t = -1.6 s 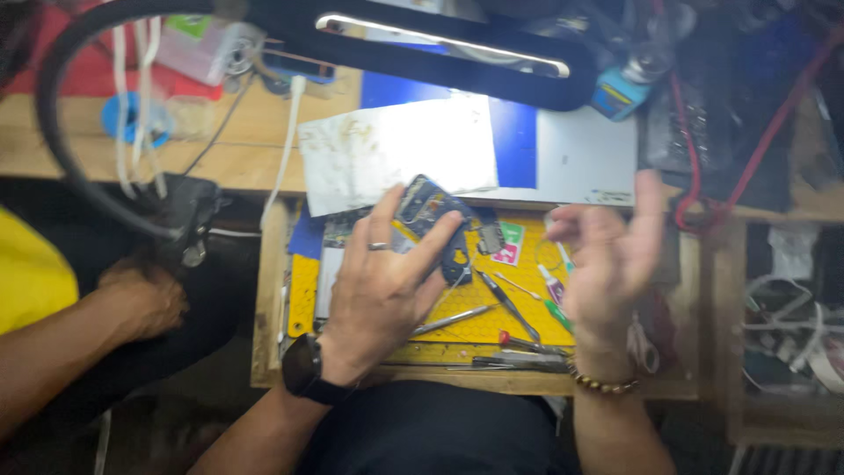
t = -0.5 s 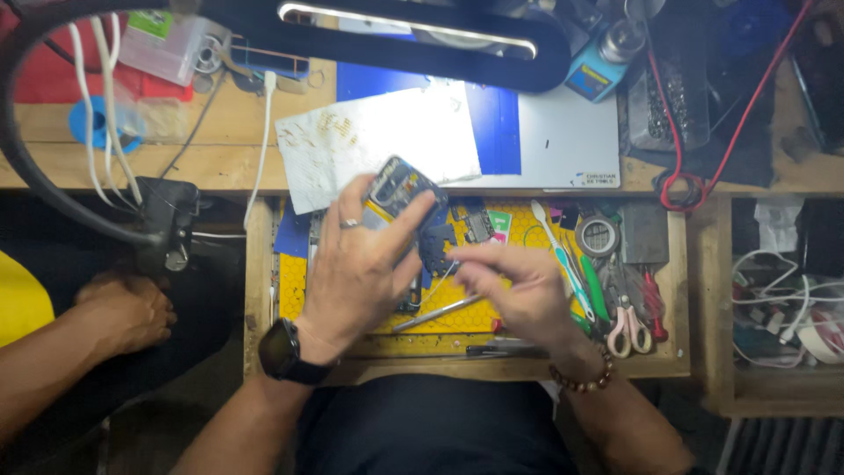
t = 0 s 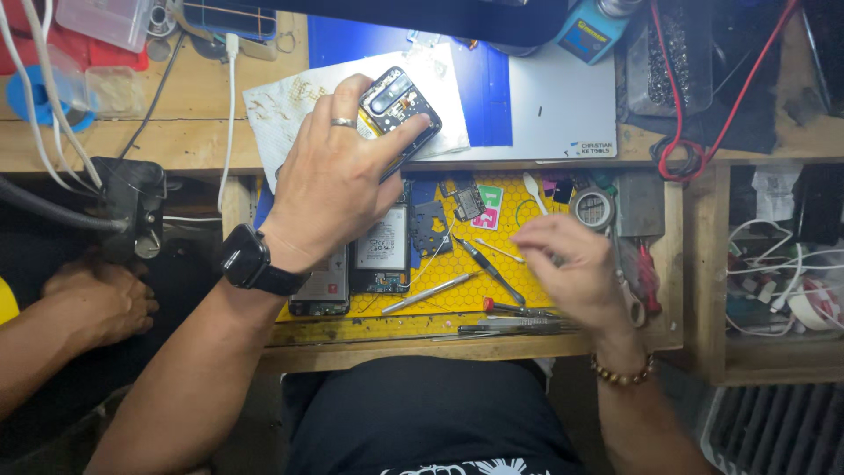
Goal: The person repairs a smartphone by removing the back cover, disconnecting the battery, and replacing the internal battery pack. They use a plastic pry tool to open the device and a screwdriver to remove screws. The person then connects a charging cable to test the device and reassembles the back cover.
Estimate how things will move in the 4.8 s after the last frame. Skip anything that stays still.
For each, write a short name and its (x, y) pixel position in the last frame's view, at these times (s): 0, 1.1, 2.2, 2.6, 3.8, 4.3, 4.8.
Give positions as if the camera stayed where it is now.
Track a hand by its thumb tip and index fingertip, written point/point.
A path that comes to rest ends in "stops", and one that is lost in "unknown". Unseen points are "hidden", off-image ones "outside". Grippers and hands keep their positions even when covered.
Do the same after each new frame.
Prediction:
opened phone with yellow-edged battery: (369, 139) (370, 142) (362, 144) (357, 148) (341, 154) (343, 143) (355, 148)
black flex ribbon cable: hidden hidden outside outside (265, 86) (337, 78) (412, 70)
black tweezers: (491, 270) (488, 259) (475, 264) (471, 266) (496, 280) stops
left hand: (392, 177)/(423, 119) (392, 180)/(416, 121) (381, 179)/(408, 117) (377, 167)/(410, 122) (374, 170)/(400, 124) (372, 169)/(401, 118) (381, 172)/(409, 117)
right hand: (525, 248)/(517, 238) (490, 270)/(492, 252) (439, 239)/(422, 213) (469, 243)/(472, 238) (320, 70)/(282, 50) (308, 43)/(301, 32) (458, 102)/(460, 76)

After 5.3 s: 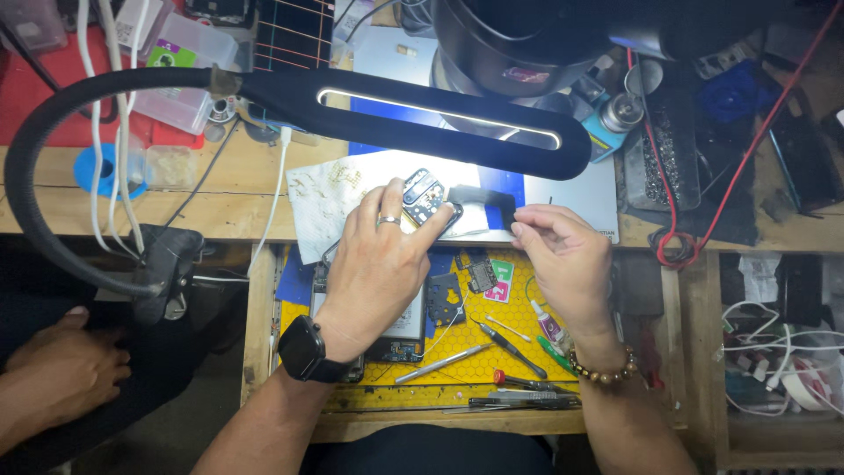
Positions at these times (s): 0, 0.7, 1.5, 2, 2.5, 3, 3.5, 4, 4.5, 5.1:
opened phone with yellow-edged battery: (398, 222) (397, 224) (402, 225) (398, 227) (366, 176) (361, 173) (355, 189) stops
black flex ribbon cable: (485, 198) (489, 202) (493, 205) (487, 202) (482, 210) (456, 216) (446, 217) (441, 227) (434, 231) (422, 243)
left hand: (416, 252)/(447, 204) (420, 255)/(449, 203) (422, 257)/(450, 206) (425, 250)/(446, 202) (398, 195)/(402, 150) (393, 184)/(401, 149) (432, 230)/(434, 206) (429, 231)/(429, 209) (426, 238)/(425, 221) (404, 252)/(409, 224)
right hand: (518, 226)/(516, 214) (513, 245)/(520, 219) (514, 246)/(520, 218) (518, 236)/(521, 223) (519, 231)/(521, 219) (503, 231)/(501, 221) (457, 215)/(452, 201) (454, 229)/(448, 211) (445, 236)/(443, 221) (438, 238)/(434, 222)

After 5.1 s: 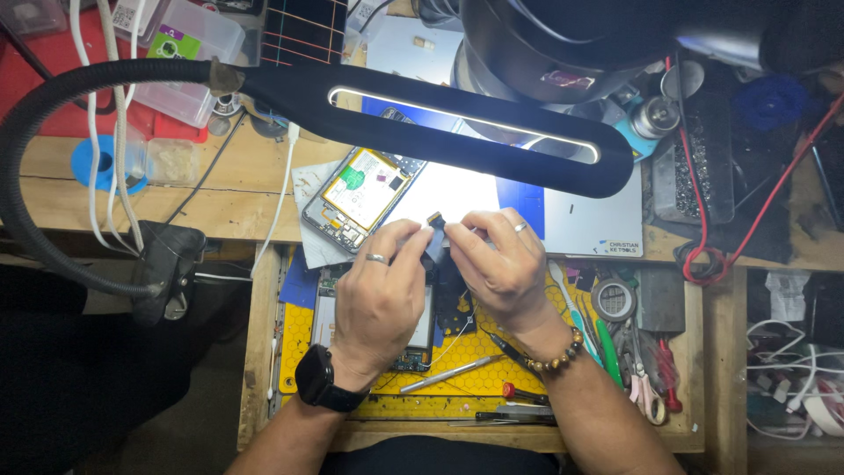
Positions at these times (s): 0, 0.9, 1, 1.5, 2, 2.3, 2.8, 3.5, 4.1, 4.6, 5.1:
black flex ribbon cable: (435, 245) (436, 247) (436, 247) (441, 249) (437, 255) (436, 256) (437, 253) (439, 259) (437, 256) (429, 265) (430, 261)
left hand: (417, 256)/(424, 227) (428, 276)/(426, 230) (429, 277)/(428, 231) (425, 276)/(432, 231) (430, 280)/(428, 233) (432, 283)/(429, 233) (431, 278)/(429, 230) (433, 285)/(431, 238) (422, 273)/(430, 232) (382, 284)/(402, 254) (392, 285)/(412, 252)
right hand: (452, 242)/(450, 226) (454, 249)/(444, 222) (452, 249)/(444, 222) (455, 240)/(446, 219) (453, 237)/(441, 217) (454, 238)/(440, 216) (455, 234)/(438, 212) (459, 242)/(447, 210) (456, 238)/(439, 215) stops

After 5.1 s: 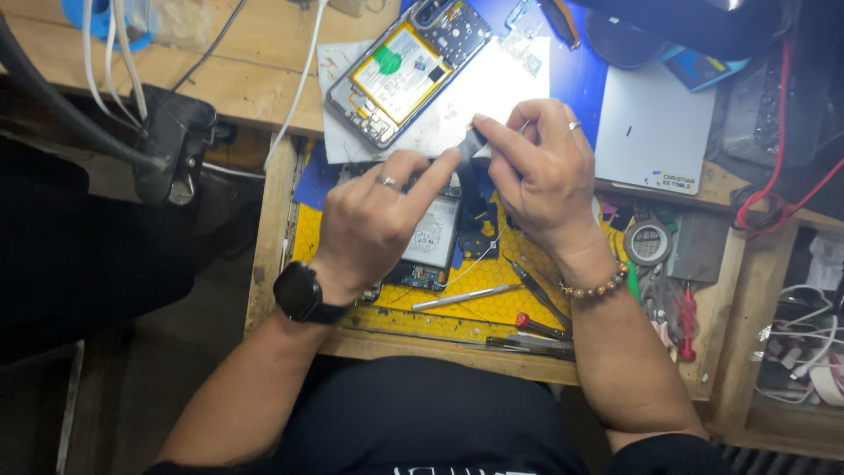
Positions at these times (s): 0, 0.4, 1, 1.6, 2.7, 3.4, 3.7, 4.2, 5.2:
black flex ribbon cable: (468, 165) (469, 155) (480, 143) (463, 150) (423, 219) (421, 221) (421, 221) (421, 221) (426, 263)
left hand: (422, 188)/(452, 151) (440, 168)/(459, 143) (457, 155)/(459, 138) (457, 179)/(455, 200) (422, 217)/(400, 233) (405, 239)/(397, 222) (404, 245)/(403, 221) (403, 250)/(402, 224) (432, 247)/(439, 240)
right hand: (495, 149)/(480, 119) (499, 142)/(483, 119) (493, 144)/(484, 116) (524, 152)/(518, 115) (439, 232)/(433, 216) (486, 233)/(477, 214) (491, 249)/(477, 229) (455, 247)/(464, 215) (484, 261)/(487, 225)

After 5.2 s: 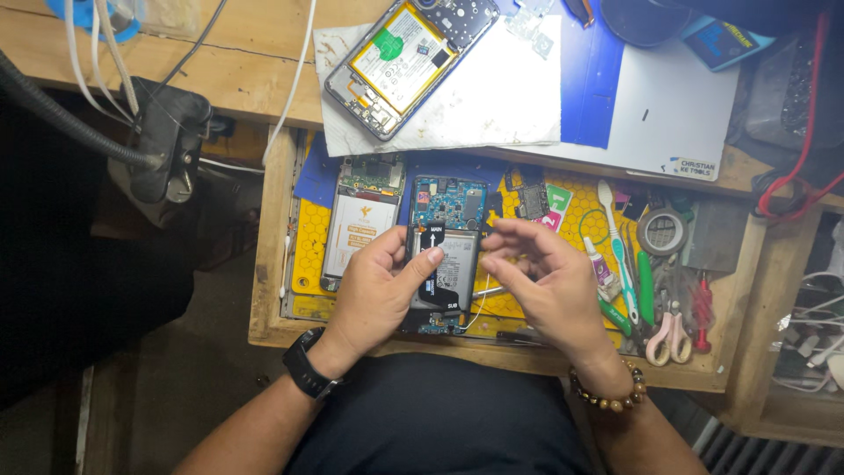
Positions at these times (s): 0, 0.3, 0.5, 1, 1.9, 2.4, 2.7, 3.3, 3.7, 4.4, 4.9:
black flex ribbon cable: (431, 268) (441, 272) (441, 277) (443, 278) (439, 288) (437, 288) (436, 289) (440, 285) (438, 284) (443, 281) (426, 237)
opened phone with blue circuit board: (442, 257) (450, 260) (451, 262) (453, 265) (455, 272) (454, 269) (453, 269) (460, 270) (457, 268) (459, 264) (436, 223)
left hand: (437, 251)/(445, 242) (448, 260)/(447, 247) (450, 264)/(448, 248) (452, 268)/(451, 253) (447, 247)/(433, 266) (450, 242)/(434, 262) (450, 241)/(439, 260) (443, 244)/(435, 270) (446, 241)/(427, 270) (449, 237)/(439, 258) (419, 197)/(437, 195)
right hand: (492, 264)/(495, 226) (476, 236)/(475, 197) (469, 233)/(468, 201) (466, 235)/(473, 208) (460, 243)/(470, 216) (460, 246)/(469, 216) (461, 245)/(469, 215) (465, 242)/(475, 215) (457, 236)/(472, 215) (463, 221)/(474, 200) (470, 295)/(464, 270)

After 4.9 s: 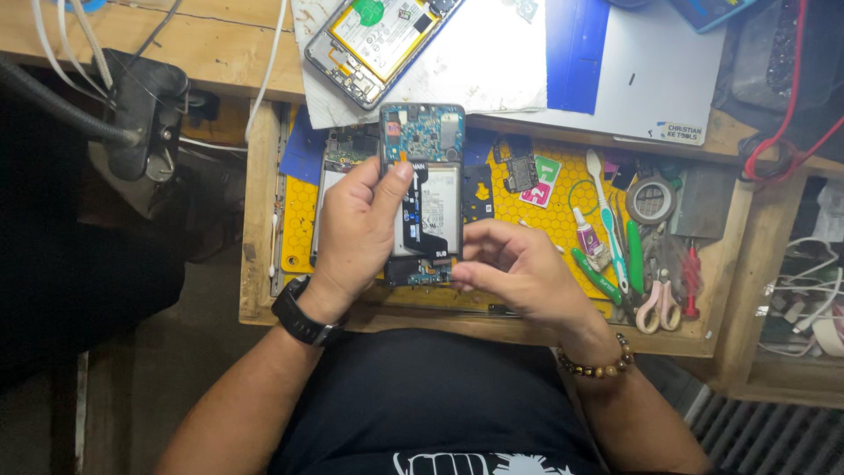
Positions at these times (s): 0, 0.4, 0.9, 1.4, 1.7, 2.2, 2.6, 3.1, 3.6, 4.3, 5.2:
black flex ribbon cable: (414, 211) (407, 205) (428, 212) (430, 204) (435, 206) (447, 221) (451, 226) (448, 211) (441, 205) (441, 204) (432, 206)
opened phone with blue circuit board: (423, 194) (415, 186) (434, 192) (438, 191) (444, 192) (458, 203) (463, 209) (458, 192) (448, 188) (451, 183) (443, 188)
left hand: (405, 168)/(425, 168) (396, 160)/(414, 167) (418, 164)/(434, 172) (430, 202)/(436, 173) (450, 239)/(426, 150) (460, 253)/(442, 164) (461, 259)/(443, 168) (461, 243)/(447, 166) (455, 238)/(433, 154) (452, 256)/(415, 151) (454, 256)/(405, 161)
right hand: (461, 270)/(454, 246) (529, 232)/(537, 211) (468, 257)/(466, 214) (462, 253)/(457, 222) (463, 253)/(462, 214) (459, 187)/(465, 169) (455, 186)/(462, 177) (500, 252)/(500, 203) (469, 258)/(463, 226) (462, 255)/(461, 226) (460, 259)/(458, 232)

